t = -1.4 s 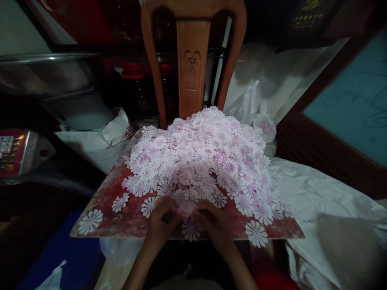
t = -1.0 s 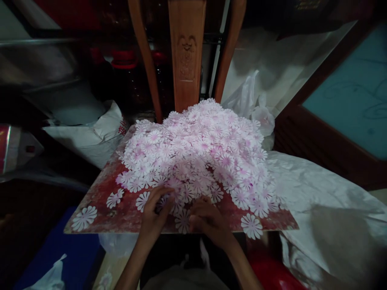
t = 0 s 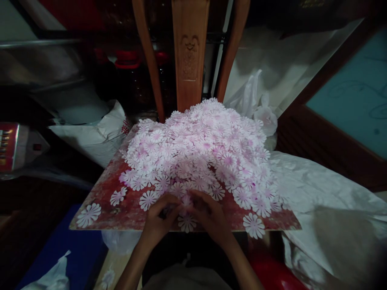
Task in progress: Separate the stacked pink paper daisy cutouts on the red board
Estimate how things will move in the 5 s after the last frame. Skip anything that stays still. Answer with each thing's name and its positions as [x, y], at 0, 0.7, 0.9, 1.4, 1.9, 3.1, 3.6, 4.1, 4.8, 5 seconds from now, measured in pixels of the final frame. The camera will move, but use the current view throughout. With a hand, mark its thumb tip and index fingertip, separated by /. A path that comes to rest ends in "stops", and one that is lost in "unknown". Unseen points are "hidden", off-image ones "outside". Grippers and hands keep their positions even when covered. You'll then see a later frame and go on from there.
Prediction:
pale pink paper daisy: [187, 222] [187, 222] [187, 222] [187, 222] [187, 222] [188, 236] hidden hidden hidden hidden
pink paper daisy stack: [184, 201] [183, 204] [184, 203] [190, 201] [188, 217] [181, 207] [180, 204] [184, 205] [200, 213] [200, 213]
left hand: [180, 207]/[179, 206] [180, 202]/[182, 196] [178, 203]/[181, 198] [179, 206]/[180, 197] [188, 217]/[188, 208] [178, 202]/[179, 199] [175, 202]/[172, 199] [182, 210]/[180, 206] [170, 204]/[176, 222] [183, 210]/[182, 214]
right hand: [192, 208]/[190, 196] [187, 218]/[186, 207] [186, 215]/[190, 202] [201, 204]/[196, 202] [201, 203]/[200, 220] [187, 221]/[187, 212] [185, 214]/[184, 206] [191, 213]/[192, 208] [213, 199]/[200, 190] [208, 203]/[202, 187]

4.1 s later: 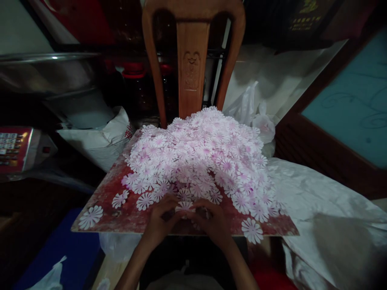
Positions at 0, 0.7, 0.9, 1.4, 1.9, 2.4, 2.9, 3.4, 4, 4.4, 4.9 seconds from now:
pink paper daisy stack: [184, 208] [200, 216] [199, 216] [192, 213] hidden hidden hidden hidden hidden hidden hidden
pink paper daisy cutout: hidden hidden hidden hidden [185, 209] [186, 207] [185, 204] [194, 213] hidden hidden hidden
pink paper daisy cutout: hidden hidden hidden hidden hidden hidden hidden [169, 214] [168, 208] [192, 213] [191, 235]
left hand: [182, 212]/[181, 209] [171, 206]/[177, 225] [183, 213]/[182, 217] [183, 213]/[183, 214] [176, 209]/[183, 224] [177, 203]/[179, 195] [184, 207]/[184, 199] [169, 204]/[174, 200] [173, 212]/[170, 206] [188, 219]/[190, 208] [170, 199]/[168, 188]
right hand: [191, 215]/[192, 211] [212, 202]/[199, 194] [208, 206]/[202, 190] [189, 222]/[197, 190] [197, 207]/[194, 199] [194, 211]/[190, 208] [200, 206]/[193, 214] [196, 208]/[195, 215] [195, 208]/[190, 220] [192, 210]/[191, 200] [189, 220]/[190, 233]

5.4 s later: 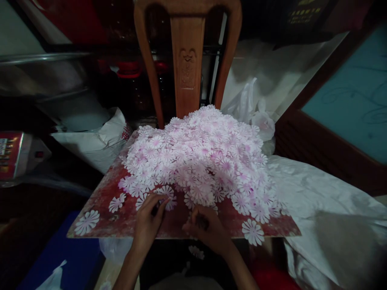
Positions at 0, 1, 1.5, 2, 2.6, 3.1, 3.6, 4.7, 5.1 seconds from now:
purple-centered paper daisy: [165, 197] [164, 203] [183, 208] [193, 230] hidden hidden hidden hidden hidden
pale pink paper daisy: [142, 201] [142, 201] [142, 201] [163, 201] [187, 228] [192, 245] hidden hidden hidden
pink paper daisy stack: hidden hidden hidden hidden hidden [145, 189] [184, 205] [196, 229] [192, 215]
left hand: [167, 203]/[168, 199] [167, 200]/[168, 192] [178, 207]/[181, 201] [170, 199]/[171, 191] [179, 210]/[176, 199] [152, 186]/[150, 182] [179, 215]/[178, 213] [184, 222]/[184, 232] [189, 221]/[192, 218]
right hand: [185, 229]/[195, 225] [188, 219]/[188, 228] [190, 211]/[188, 202] [196, 208]/[188, 222] [185, 224]/[185, 204] [186, 222]/[186, 225] [189, 219]/[191, 217] [202, 208]/[200, 217] [205, 206]/[199, 214]

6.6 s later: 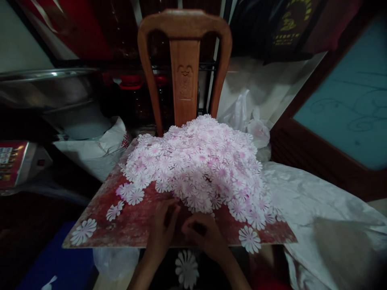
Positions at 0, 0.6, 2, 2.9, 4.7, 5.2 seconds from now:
pink paper daisy stack: hidden [185, 198] [189, 208] [184, 211] [188, 228] [180, 228]
left hand: [176, 211]/[177, 205] [190, 210]/[195, 199] [186, 210]/[180, 203] [182, 211]/[178, 212] unknown
right hand: [185, 227]/[184, 230] [188, 224]/[189, 235] [196, 212]/[195, 209] [191, 216]/[192, 215] [192, 225]/[191, 240] [194, 218]/[189, 223]

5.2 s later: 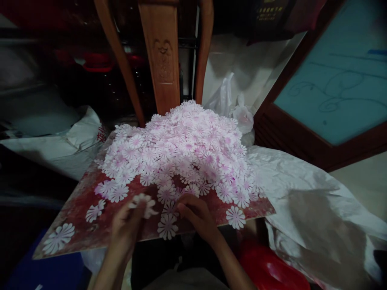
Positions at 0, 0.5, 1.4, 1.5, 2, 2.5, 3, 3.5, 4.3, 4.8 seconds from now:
pink paper daisy stack: [167, 226] [167, 226] [167, 226] [167, 226] [167, 226] [164, 217] [165, 209] [167, 214] hidden hidden
pale pink paper daisy: hidden [162, 202] [161, 199] [161, 198] [168, 223] hidden hidden hidden hidden hidden
pink paper daisy cutout: hidden hidden hidden hidden hidden hidden [164, 192] [162, 192] [170, 205] [181, 236]
right hand: [180, 207]/[175, 213] [177, 206]/[174, 200] [178, 222]/[181, 219] [175, 228]/[184, 227] [173, 217]/[176, 218] [176, 210]/[180, 221] [174, 208]/[175, 210] [176, 211]/[176, 212] [178, 204]/[177, 199] [176, 209]/[178, 227]

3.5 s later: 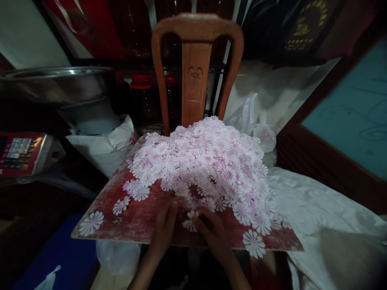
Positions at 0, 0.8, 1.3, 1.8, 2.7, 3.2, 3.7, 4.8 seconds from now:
pink paper daisy cutout: [182, 199] [188, 214] [198, 247] hidden hidden hidden hidden hidden
pink paper daisy cutout: hidden [183, 191] [185, 195] [191, 208] [191, 212] [194, 216] hidden hidden
left hand: [180, 204]/[182, 201] [186, 212]/[186, 208] [185, 204]/[184, 193] [187, 214]/[182, 216] [183, 215]/[181, 213] [190, 219]/[196, 217] [185, 214]/[189, 214] [184, 199]/[186, 198]
right hand: [195, 220]/[194, 221] [197, 214]/[195, 209] [195, 219]/[195, 237] [195, 215]/[198, 199] [194, 217]/[195, 203] [196, 222]/[196, 231] [197, 215]/[199, 201] [212, 207]/[202, 209]

